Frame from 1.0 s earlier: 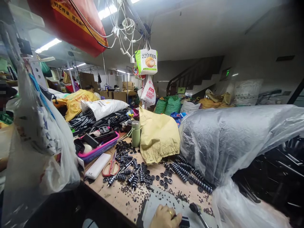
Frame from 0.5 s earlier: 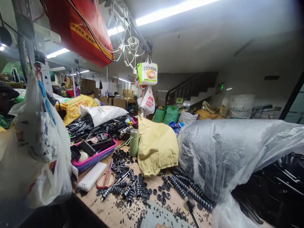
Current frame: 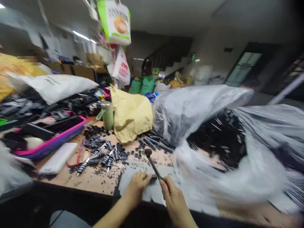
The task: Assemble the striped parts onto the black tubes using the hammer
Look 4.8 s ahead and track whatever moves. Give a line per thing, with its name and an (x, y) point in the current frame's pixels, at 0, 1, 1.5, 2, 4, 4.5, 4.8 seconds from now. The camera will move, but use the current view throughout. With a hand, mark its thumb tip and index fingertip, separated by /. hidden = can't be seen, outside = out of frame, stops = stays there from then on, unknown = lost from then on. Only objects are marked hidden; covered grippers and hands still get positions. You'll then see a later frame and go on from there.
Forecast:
small hammer with black handle: (156, 170) (164, 186) (193, 177) stops
right hand: (160, 180)/(159, 186) (170, 200)/(171, 208) outside/(148, 216) outside/(142, 221) outside unknown

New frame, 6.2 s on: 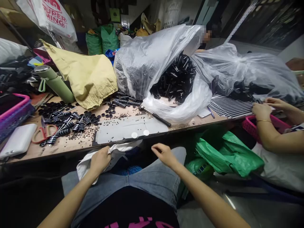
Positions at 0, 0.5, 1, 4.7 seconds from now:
pale yellow woven sack: (88, 78) (88, 78) (86, 70) (81, 26)
left hand: (108, 152)/(109, 154) (121, 148)/(122, 137) (101, 91)/(93, 85) (75, 16)/(83, 20)
right hand: (153, 149)/(151, 150) (137, 168)/(135, 167) (116, 111)/(115, 112) (99, 40)/(98, 40)

